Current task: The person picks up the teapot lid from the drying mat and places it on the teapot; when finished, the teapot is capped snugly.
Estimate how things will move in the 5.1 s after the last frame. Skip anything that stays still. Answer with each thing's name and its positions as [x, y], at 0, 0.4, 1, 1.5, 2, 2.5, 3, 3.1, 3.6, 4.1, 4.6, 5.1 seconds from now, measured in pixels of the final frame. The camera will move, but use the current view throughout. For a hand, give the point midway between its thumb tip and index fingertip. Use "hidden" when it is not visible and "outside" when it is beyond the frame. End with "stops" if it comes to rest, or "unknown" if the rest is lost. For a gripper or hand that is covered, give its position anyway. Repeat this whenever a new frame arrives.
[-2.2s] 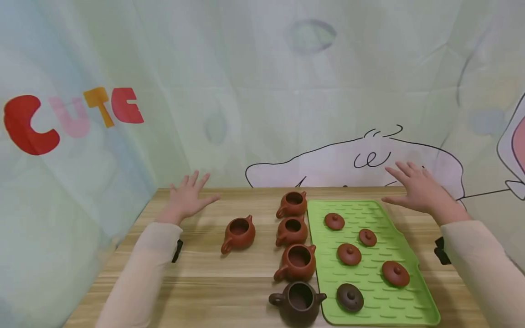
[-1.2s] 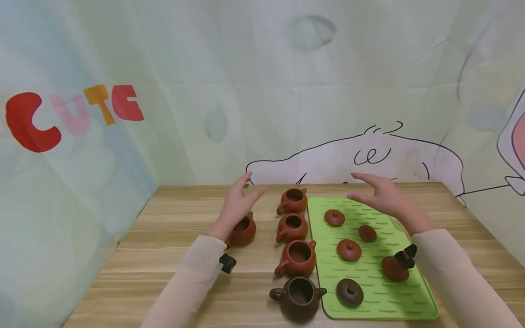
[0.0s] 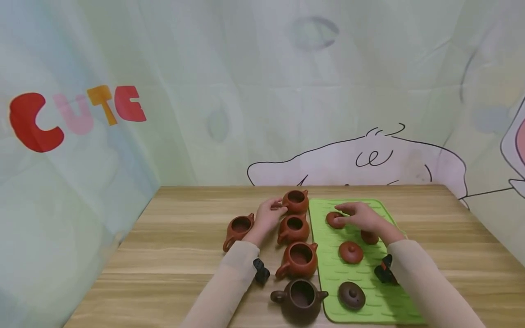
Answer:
red clay teapot lid: [335, 220] [334, 219] [334, 220] [332, 217] [312, 200] [299, 192] [296, 194] stops
left hand: [275, 202] [275, 202] [274, 204] [275, 205] [275, 206] [275, 205] [275, 205] [274, 205] [275, 205] [275, 205] [274, 199] [254, 208]
right hand: [323, 212] [322, 216] [323, 216] [320, 212] [301, 196] [289, 188] [286, 190] [285, 191] [284, 192] [284, 192] [297, 181] [321, 194]

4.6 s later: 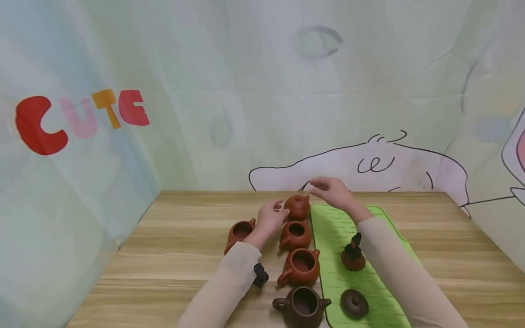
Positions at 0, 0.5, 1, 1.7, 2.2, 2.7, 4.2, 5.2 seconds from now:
red clay teapot lid: [354, 260] [354, 260] [354, 260] [354, 260] [352, 259] [352, 259] [316, 218] [256, 214]
left hand: [276, 204] [256, 213] [237, 220] [223, 232] [222, 239] stops
right hand: [299, 185] [323, 199] [334, 223] [338, 243] [336, 252] [337, 252] [304, 214] [245, 209]

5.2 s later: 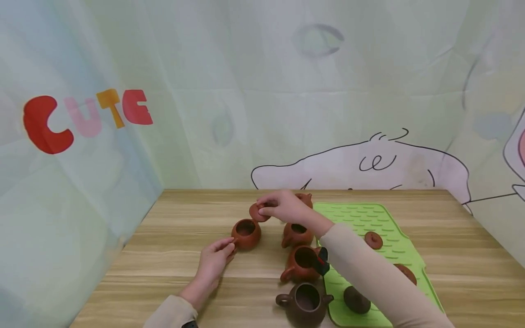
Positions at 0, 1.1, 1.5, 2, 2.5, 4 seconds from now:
red clay teapot lid: [259, 212] [245, 226] stops
left hand: [225, 240] [225, 241] [225, 240] [225, 240] [225, 240] [271, 227]
right hand: [248, 208] [234, 222] [234, 224] [233, 224] [235, 217] [356, 206]

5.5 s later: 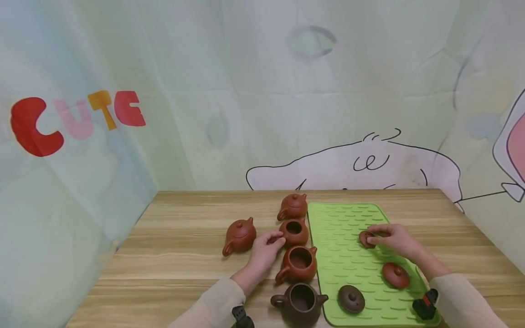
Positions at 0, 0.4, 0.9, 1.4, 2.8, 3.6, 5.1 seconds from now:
small red clay teapot lid: [367, 239] [367, 238] [367, 238] [355, 224] [299, 222] [295, 226] [294, 226]
right hand: [355, 233] [354, 235] [354, 234] [342, 221] [288, 219] [283, 223] [282, 222]

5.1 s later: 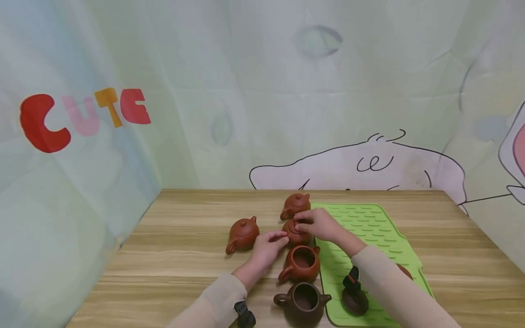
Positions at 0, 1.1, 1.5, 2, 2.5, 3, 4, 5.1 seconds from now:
large red clay teapot lid: [405, 272] [405, 272] [405, 272] [405, 272] [398, 275] [399, 276] [357, 249] [305, 254]
left hand: [278, 235] [275, 251] [277, 258] [280, 264] stops
right hand: [285, 222] [348, 223] [372, 240] [383, 260] [384, 269] [386, 270] [345, 246] [293, 250]

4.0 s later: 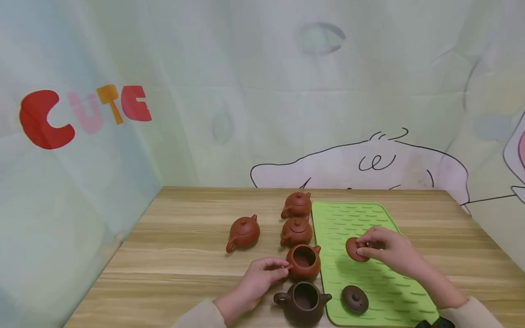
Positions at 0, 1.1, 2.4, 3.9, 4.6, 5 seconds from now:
large red clay teapot lid: [358, 249] [305, 253] stops
left hand: [280, 267] [280, 267] [280, 267] [277, 287] [278, 294] [278, 294]
right hand: [345, 246] [293, 249] [291, 251] [344, 286] [341, 293] [341, 294]

